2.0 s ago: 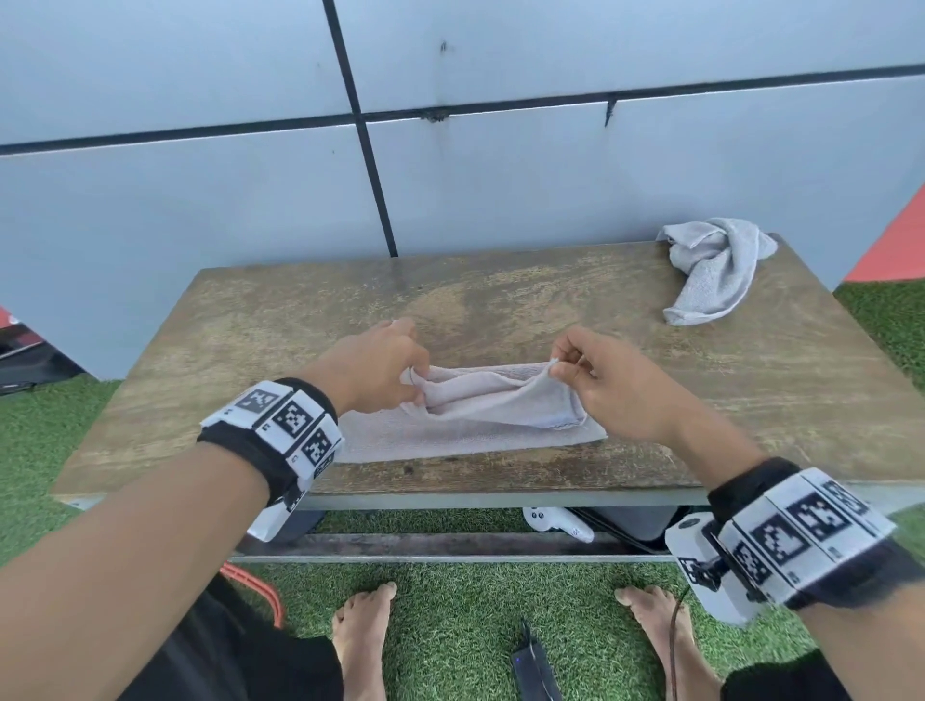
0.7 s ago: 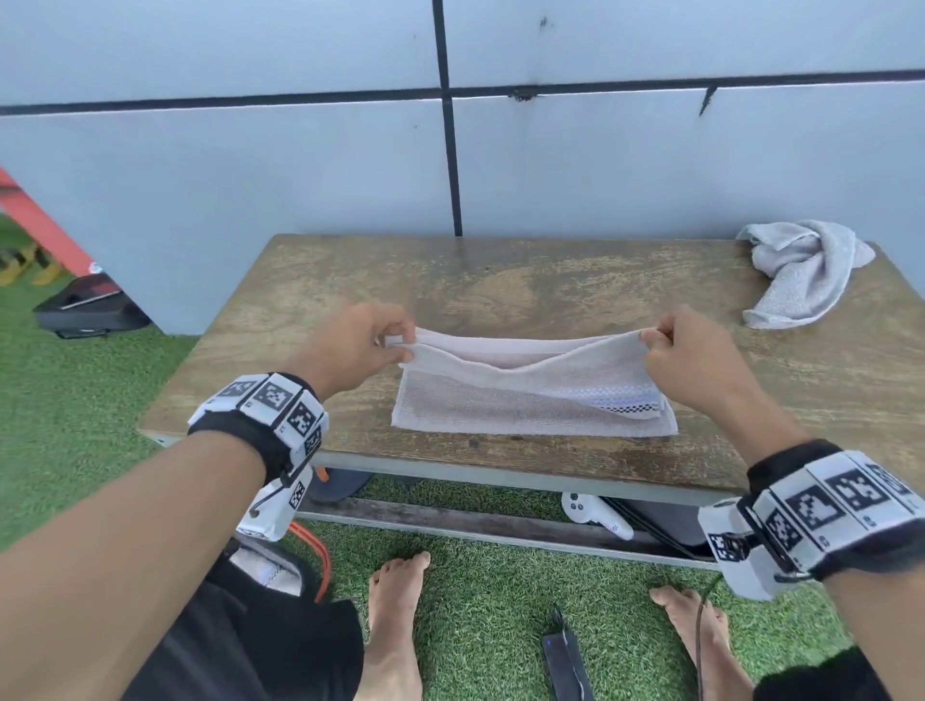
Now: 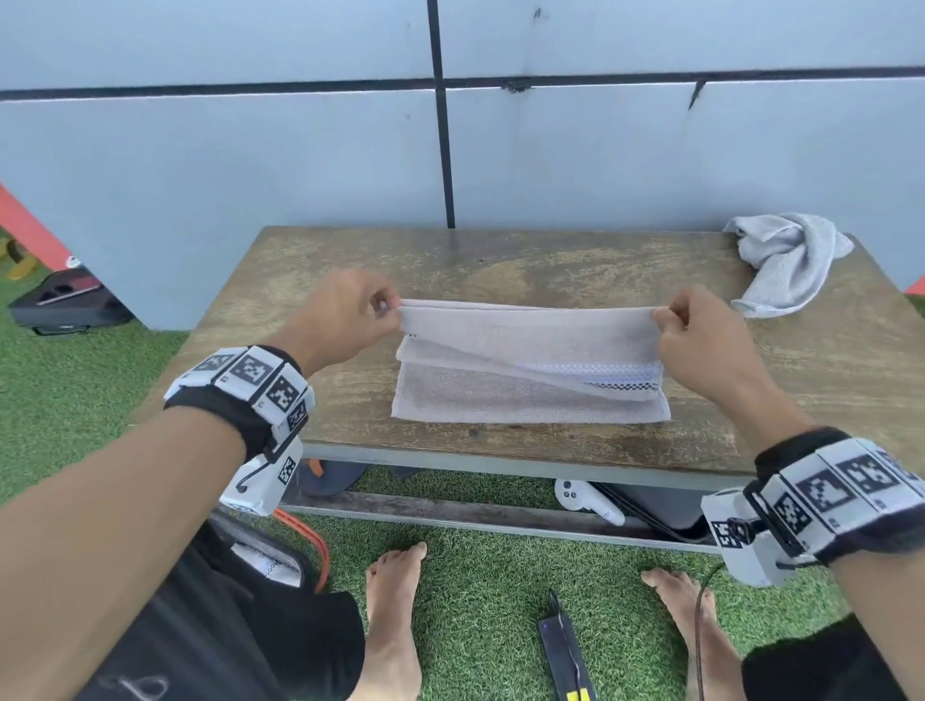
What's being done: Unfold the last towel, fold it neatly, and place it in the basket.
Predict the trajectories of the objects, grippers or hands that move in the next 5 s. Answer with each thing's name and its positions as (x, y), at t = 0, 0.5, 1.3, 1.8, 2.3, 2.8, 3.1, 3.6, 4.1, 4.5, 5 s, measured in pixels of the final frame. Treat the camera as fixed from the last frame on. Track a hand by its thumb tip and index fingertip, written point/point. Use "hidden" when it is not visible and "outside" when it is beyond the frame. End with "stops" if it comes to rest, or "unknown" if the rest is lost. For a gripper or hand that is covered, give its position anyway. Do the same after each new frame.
light grey towel with checkered stripe: (530, 361) (550, 214) (534, 399) (532, 381) (529, 368) (527, 377) (533, 402) (546, 436) (562, 254) (550, 366) (552, 370)
left hand: (396, 314)/(395, 317) (379, 70)/(384, 80) (392, 399)/(395, 410) (398, 331)/(400, 344) (417, 308)/(420, 316) (422, 326)/(422, 336) (423, 350)/(417, 350) (425, 386)/(409, 388) (416, 227)/(415, 228) (429, 388)/(418, 386) (425, 373)/(414, 389)
right hand: (662, 310)/(664, 321) (784, 56)/(779, 55) (701, 387)/(711, 407) (676, 327)/(682, 343) (644, 317)/(647, 330) (629, 328)/(626, 326) (645, 350)/(651, 358) (662, 385)/(659, 378) (737, 250)/(720, 244) (693, 397)/(683, 395) (695, 390)/(714, 410)

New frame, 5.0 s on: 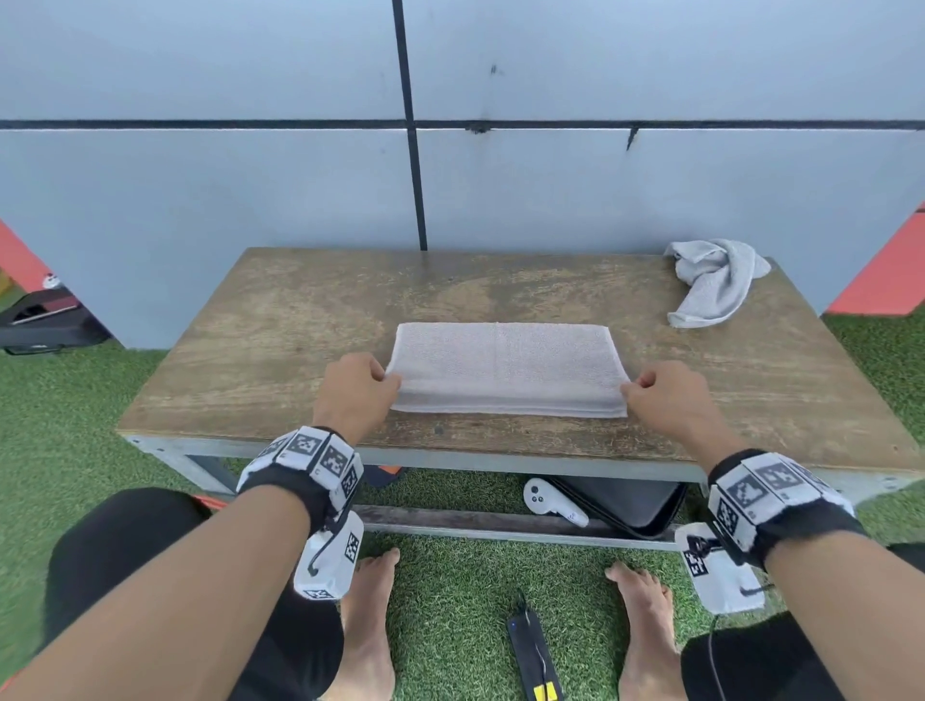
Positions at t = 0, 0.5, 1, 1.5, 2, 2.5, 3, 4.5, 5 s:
left hand: (394, 375)/(384, 389) (390, 392)/(387, 393) (478, 352)/(484, 342) (502, 360)/(502, 329) (496, 359)/(487, 327) (471, 360)/(458, 325) (442, 362)/(431, 331) (447, 393)/(478, 379) (461, 357)/(463, 357)
right hand: (632, 387)/(646, 402) (627, 414)/(647, 416) (541, 366)/(535, 338) (514, 362)/(518, 330) (518, 363)/(529, 330) (540, 361)/(551, 330) (567, 365)/(597, 341) (519, 487)/(507, 397) (530, 416)/(520, 410)

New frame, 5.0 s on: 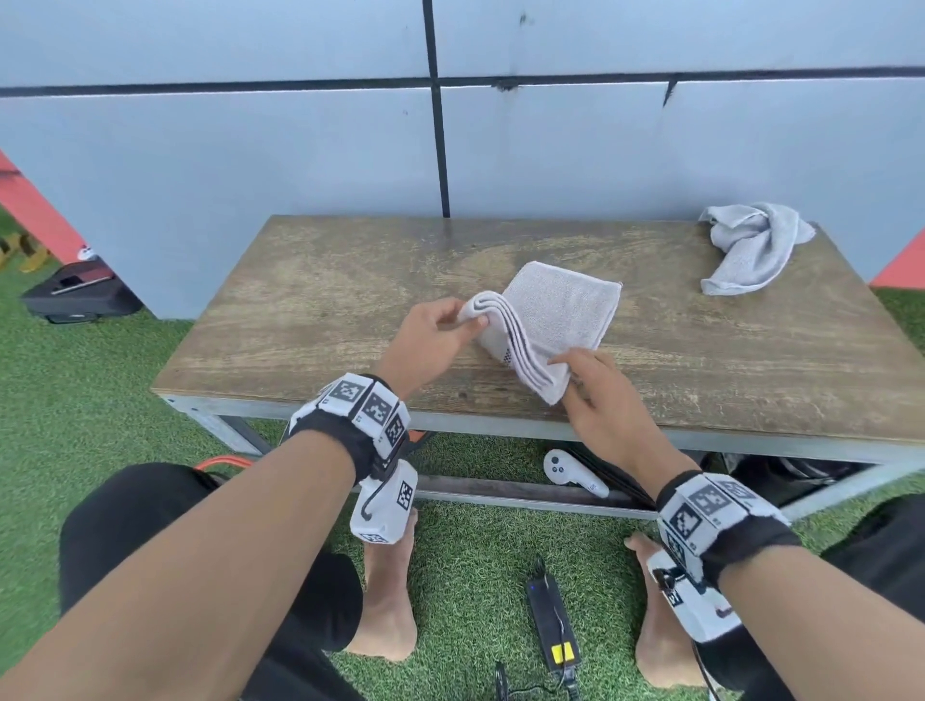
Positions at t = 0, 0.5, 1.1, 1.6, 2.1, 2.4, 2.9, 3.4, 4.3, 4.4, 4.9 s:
light grey towel with checkered stripe: (546, 327) (524, 356) (531, 342) (531, 342) (531, 341) (530, 339) (516, 345) (511, 354) (90, 435) (99, 475) (199, 561)
left hand: (487, 319)/(488, 321) (488, 340)/(480, 351) (488, 312)/(477, 332) (487, 311)/(468, 324) (525, 332)/(520, 300) (522, 325)/(521, 295) (497, 322)/(467, 288) (492, 353)/(479, 358) (53, 462)/(23, 429) (76, 501)/(44, 484) (187, 593)/(184, 583)
right hand: (556, 381)/(545, 375) (567, 348)/(571, 373) (577, 329)/(577, 358) (575, 329)/(586, 349) (539, 335)/(544, 305) (539, 330)/(544, 299) (519, 349)/(558, 342) (513, 363)/(553, 332) (152, 418)/(150, 409) (159, 460)/(157, 456) (221, 532)/(205, 523)

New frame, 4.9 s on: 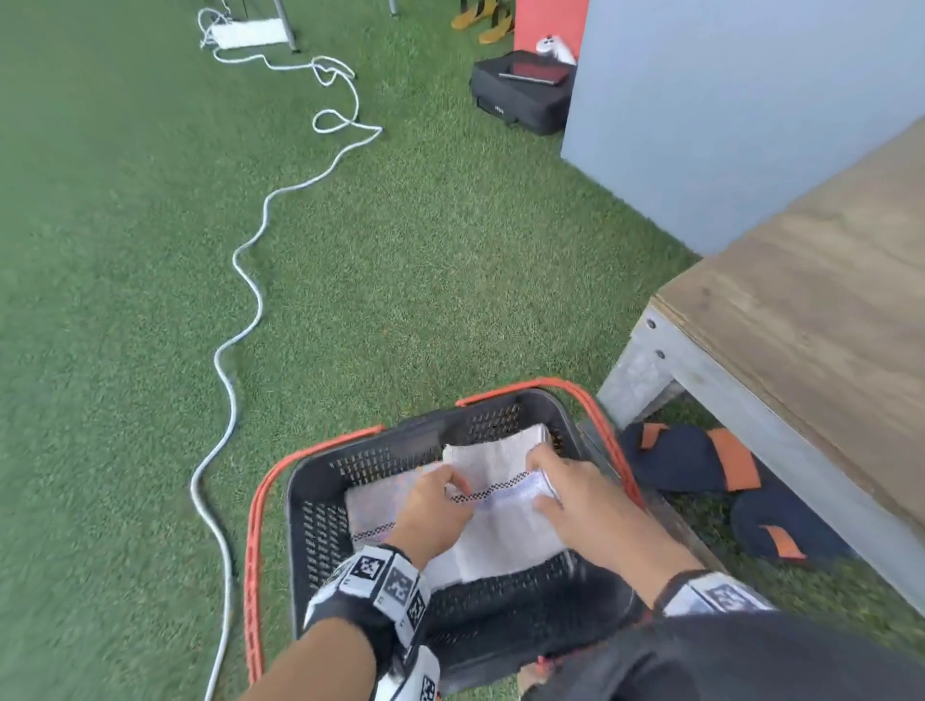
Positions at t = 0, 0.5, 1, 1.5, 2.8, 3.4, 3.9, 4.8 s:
left hand: (462, 506)/(467, 494) (469, 506)/(477, 481) (564, 440)/(565, 446) outside unknown
right hand: (542, 496)/(534, 469) (563, 511)/(534, 472) (605, 479)/(593, 475) outside unknown

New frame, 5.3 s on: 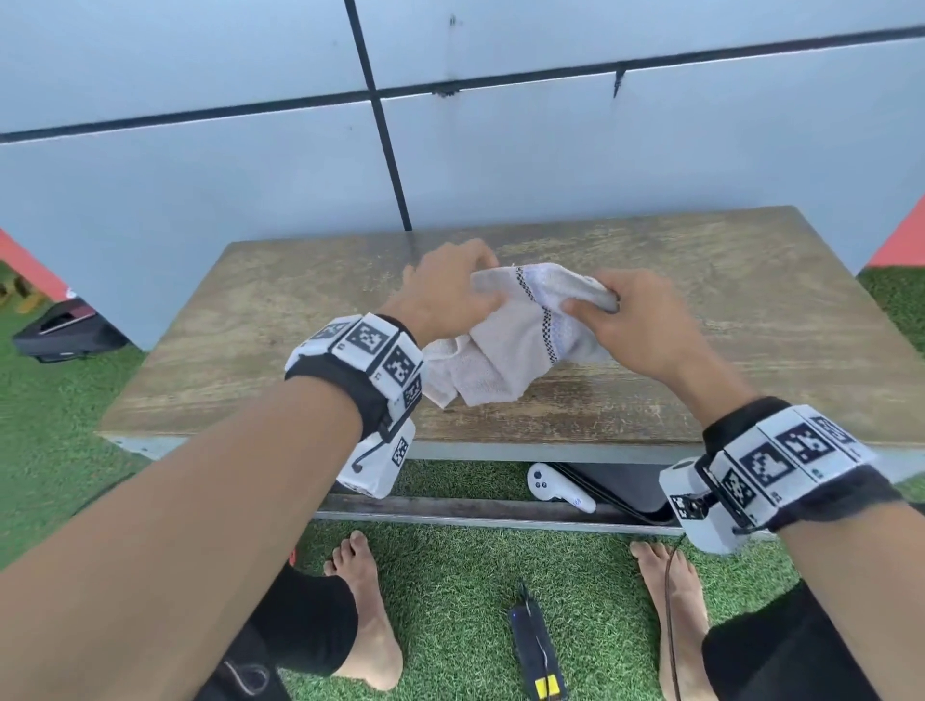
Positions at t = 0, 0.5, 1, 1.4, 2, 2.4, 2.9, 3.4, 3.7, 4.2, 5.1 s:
light grey towel with checkered stripe: (516, 332) (504, 324) (497, 351) (458, 327) (452, 354) (426, 367) (456, 150) (433, 115) (438, 132) (443, 216) (447, 339)
left hand: (499, 290)/(494, 275) (493, 255)/(466, 282) (521, 300)/(530, 275) (414, 243)/(407, 258) (364, 336)/(355, 353) (394, 384)/(384, 381) (402, 137)/(399, 143) (344, 53)/(338, 56) (330, 111)/(341, 108) (331, 224)/(340, 228) (293, 314)/(306, 331)
right hand: (568, 303)/(597, 324) (561, 300)/(563, 314) (537, 294)/(533, 304) (539, 308)/(549, 322) (535, 300)/(556, 328) (449, 356)/(460, 370) (498, 108)/(512, 124) (534, 15)/(533, 33) (545, 54)/(544, 72) (571, 205)/(576, 227) (605, 304)/(596, 331)

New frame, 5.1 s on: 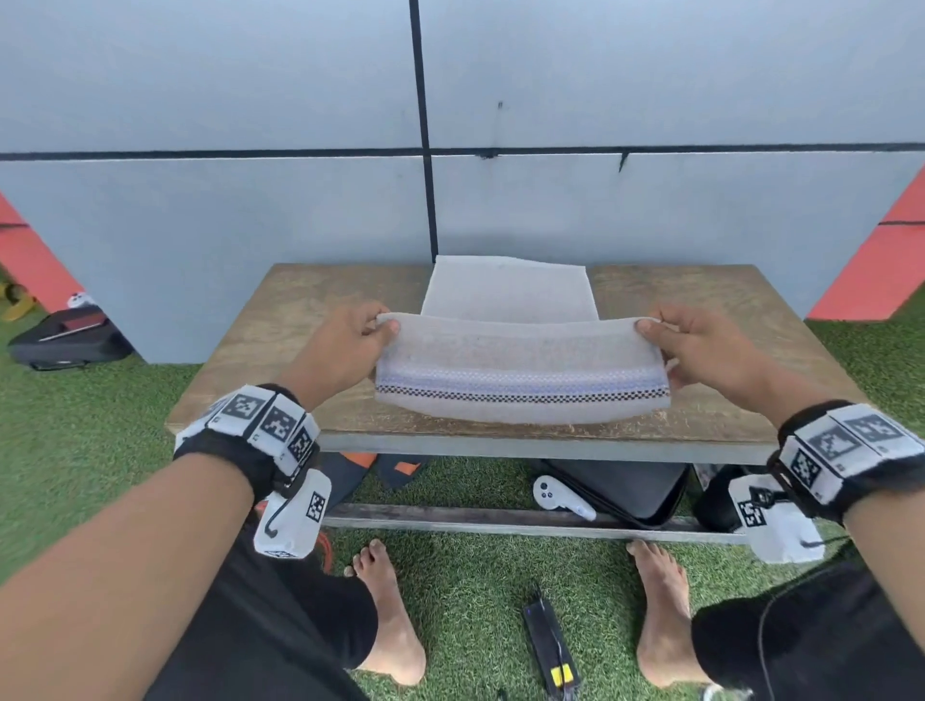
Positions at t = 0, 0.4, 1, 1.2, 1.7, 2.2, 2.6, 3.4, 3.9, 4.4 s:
left hand: (393, 321)/(399, 336) (411, 291)/(413, 305) (434, 255)/(428, 260) (437, 268)/(435, 270) (431, 301)/(437, 301) (540, 317)/(535, 306) (541, 310)/(530, 305) (539, 293)/(542, 288) (526, 303)/(525, 301) (521, 299)/(520, 300)
right hand: (640, 324)/(632, 345) (631, 293)/(624, 312) (585, 260)/(590, 267) (577, 273)/(578, 274) (583, 281)/(572, 283) (555, 304)/(549, 300) (556, 312)/(541, 300) (553, 288)/(539, 288) (548, 292)/(538, 288) (541, 295)/(534, 290)

